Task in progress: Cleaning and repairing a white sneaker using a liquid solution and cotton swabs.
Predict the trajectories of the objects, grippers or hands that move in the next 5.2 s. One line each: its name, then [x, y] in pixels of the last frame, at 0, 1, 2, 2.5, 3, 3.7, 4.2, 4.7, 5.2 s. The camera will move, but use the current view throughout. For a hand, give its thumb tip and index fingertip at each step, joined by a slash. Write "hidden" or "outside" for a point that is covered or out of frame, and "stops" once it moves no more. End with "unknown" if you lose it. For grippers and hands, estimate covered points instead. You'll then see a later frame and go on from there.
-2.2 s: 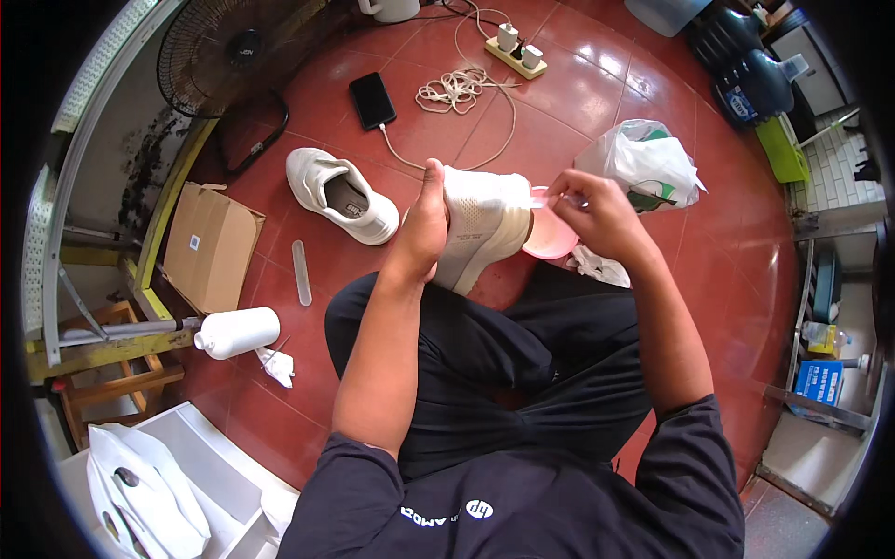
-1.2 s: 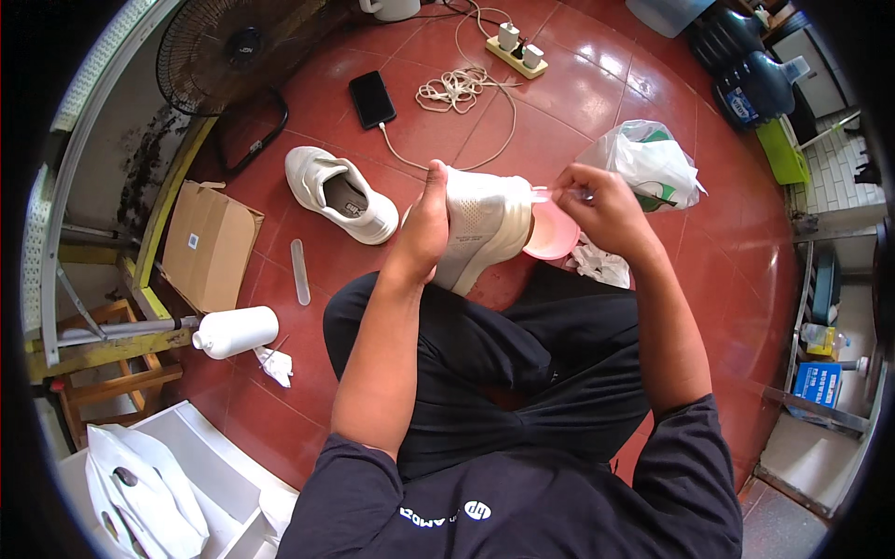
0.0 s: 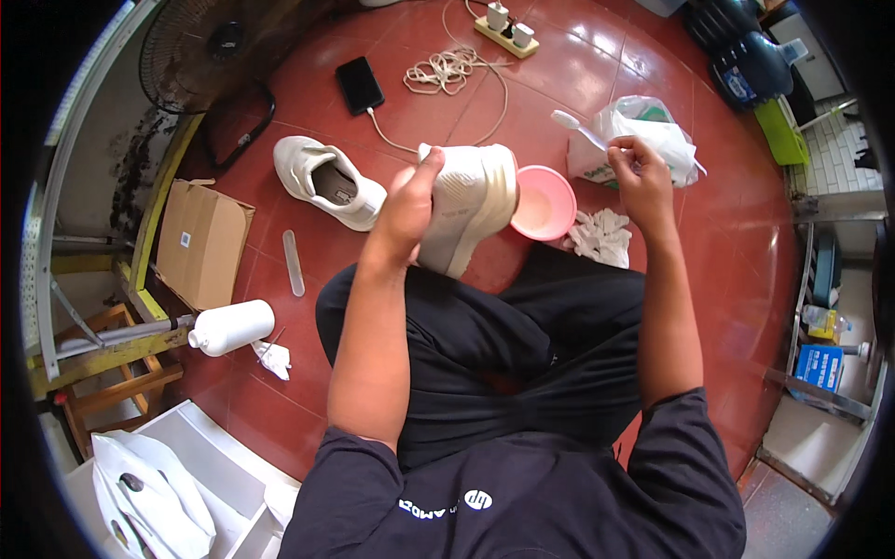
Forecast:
clear toothbrush: [587, 134] [558, 154] [500, 193] [496, 193] [491, 191] [515, 174] [523, 150] [512, 169] [525, 140]
left hand: [434, 144]/[473, 164] [425, 148]/[457, 164] [405, 156]/[438, 162] [407, 155]/[439, 168] [407, 154]/[434, 166] [437, 143]/[455, 170] [446, 140]/[458, 173] stops
right hand: [604, 155]/[603, 154] [580, 182]/[574, 177] [518, 224]/[512, 206] [522, 225]/[513, 208] [513, 220]/[507, 199] [560, 158]/[549, 149] [553, 123]/[544, 122] [545, 141]/[531, 140] [555, 132]/[537, 130]

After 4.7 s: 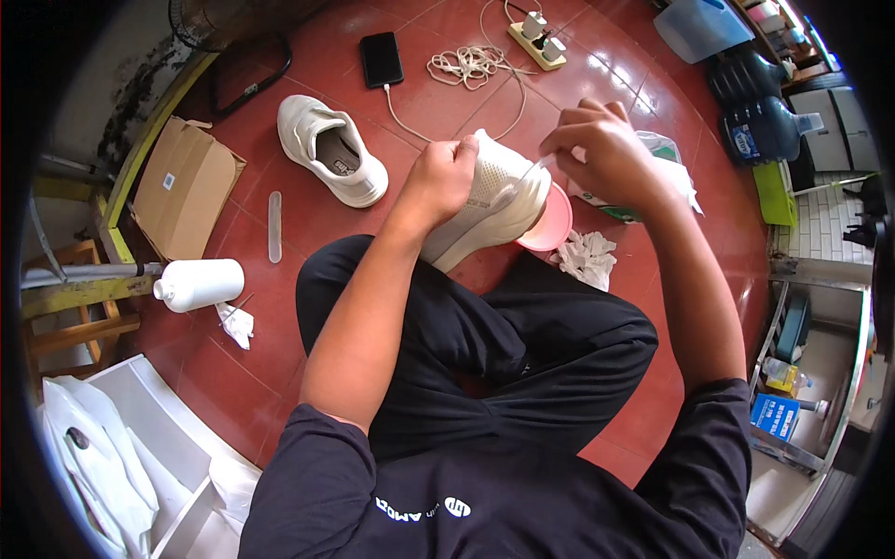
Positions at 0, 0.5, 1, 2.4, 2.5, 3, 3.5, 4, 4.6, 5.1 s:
white sneaker: [487, 203] [488, 199] [487, 198] [471, 190] [473, 189] [473, 192] [476, 194] stops
clear toothbrush: [529, 173] [547, 148] [552, 150] [586, 170] [563, 163] [533, 152] [530, 165] [537, 149] [530, 152] [529, 154]
left hand: [472, 134]/[470, 168] [472, 132]/[470, 167] [467, 132]/[469, 164] [450, 125]/[465, 155] [453, 125]/[469, 157] [459, 124]/[466, 154] [462, 128]/[466, 159] stops
right hand: [566, 153]/[554, 150] [577, 147]/[561, 141] [579, 146]/[565, 139] [609, 190]/[602, 179] [598, 173]/[588, 161] [571, 148]/[563, 141] [571, 144]/[564, 138] [573, 135]/[563, 128] [563, 133]/[554, 128] [560, 138]/[551, 134]

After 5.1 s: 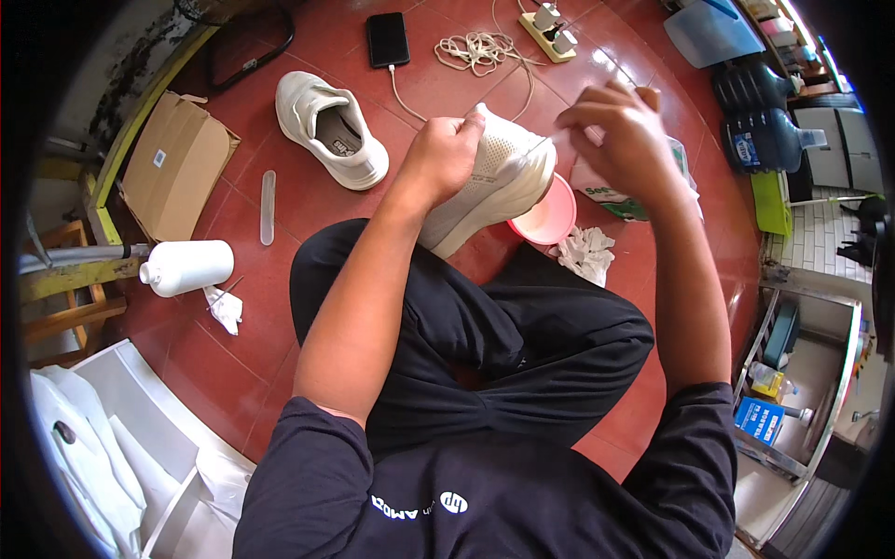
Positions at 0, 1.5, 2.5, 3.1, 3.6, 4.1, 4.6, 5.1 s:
white sneaker: [488, 182] [490, 183] [482, 180] [472, 171] [480, 173] [482, 179] stops
clear toothbrush: [543, 145] [555, 139] [560, 128] [548, 208] [566, 204] [555, 156] [556, 136] [530, 162]
left hand: [479, 113]/[474, 148] [479, 112]/[479, 149] [469, 106]/[475, 139] [443, 96]/[455, 130] [457, 98]/[471, 132] [470, 106]/[478, 140] [477, 108]/[480, 142] [477, 108]/[477, 144]
right hand: [576, 132]/[567, 128] [575, 140]/[564, 130] [601, 125]/[593, 116] [565, 216]/[565, 212] [585, 220]/[584, 215] [573, 159]/[568, 151] [587, 134]/[582, 125] [576, 149]/[570, 145]

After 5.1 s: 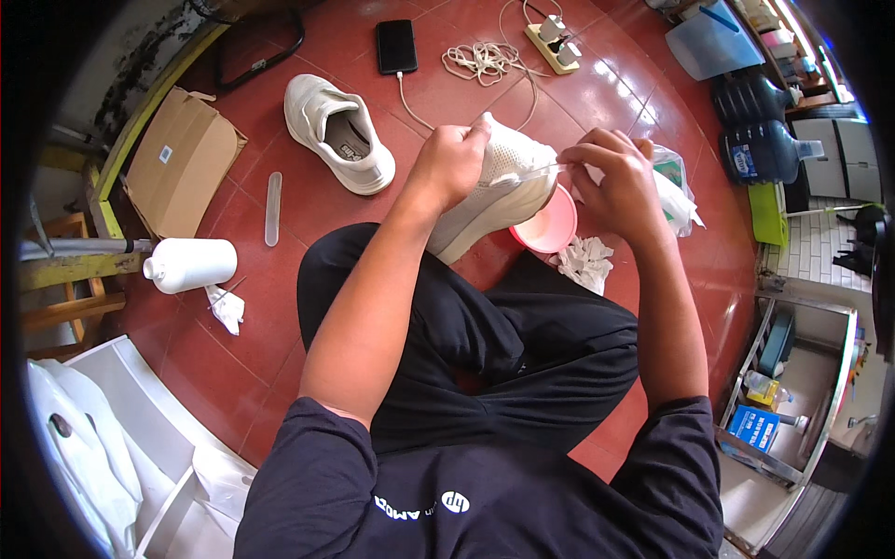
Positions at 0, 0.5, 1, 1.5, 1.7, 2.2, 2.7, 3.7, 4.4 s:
clear toothbrush: [536, 172] [553, 157] [561, 153] [558, 150] [553, 154] [560, 147] [614, 143] [602, 193] [565, 157]
left hand: [486, 118]/[484, 153] [488, 116]/[485, 151] [490, 119]/[488, 157] [490, 121]/[497, 154] [487, 122]/[498, 153] [487, 117]/[490, 154] [465, 106]/[474, 139] [475, 113]/[485, 146] [487, 122]/[499, 151]
right hand: [580, 160]/[575, 156] [589, 153]/[586, 148] [584, 154]/[575, 144] [576, 153]/[571, 144] [579, 152]/[573, 143] [580, 144]/[574, 139] [634, 160]/[631, 149] [614, 223]/[613, 208] [571, 168]/[568, 160]

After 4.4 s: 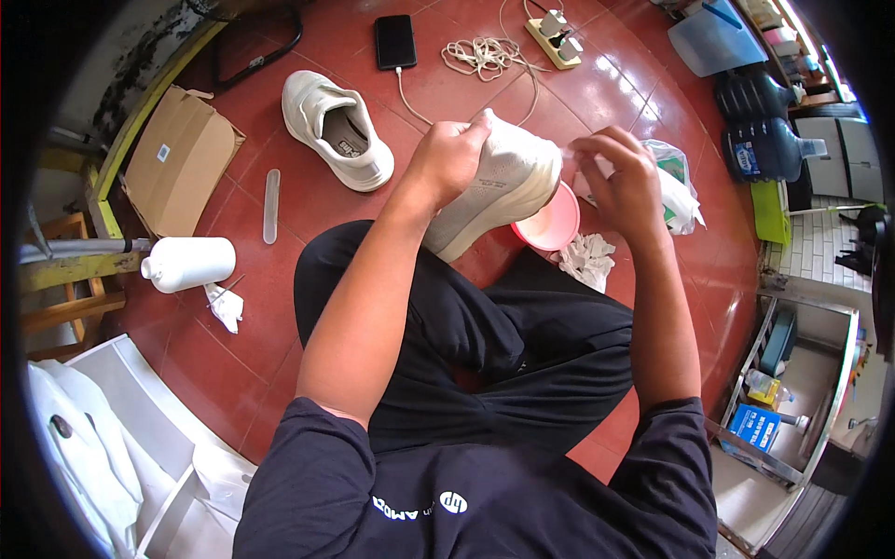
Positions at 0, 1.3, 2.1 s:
clear toothbrush: [565, 154] [530, 168] [561, 164]

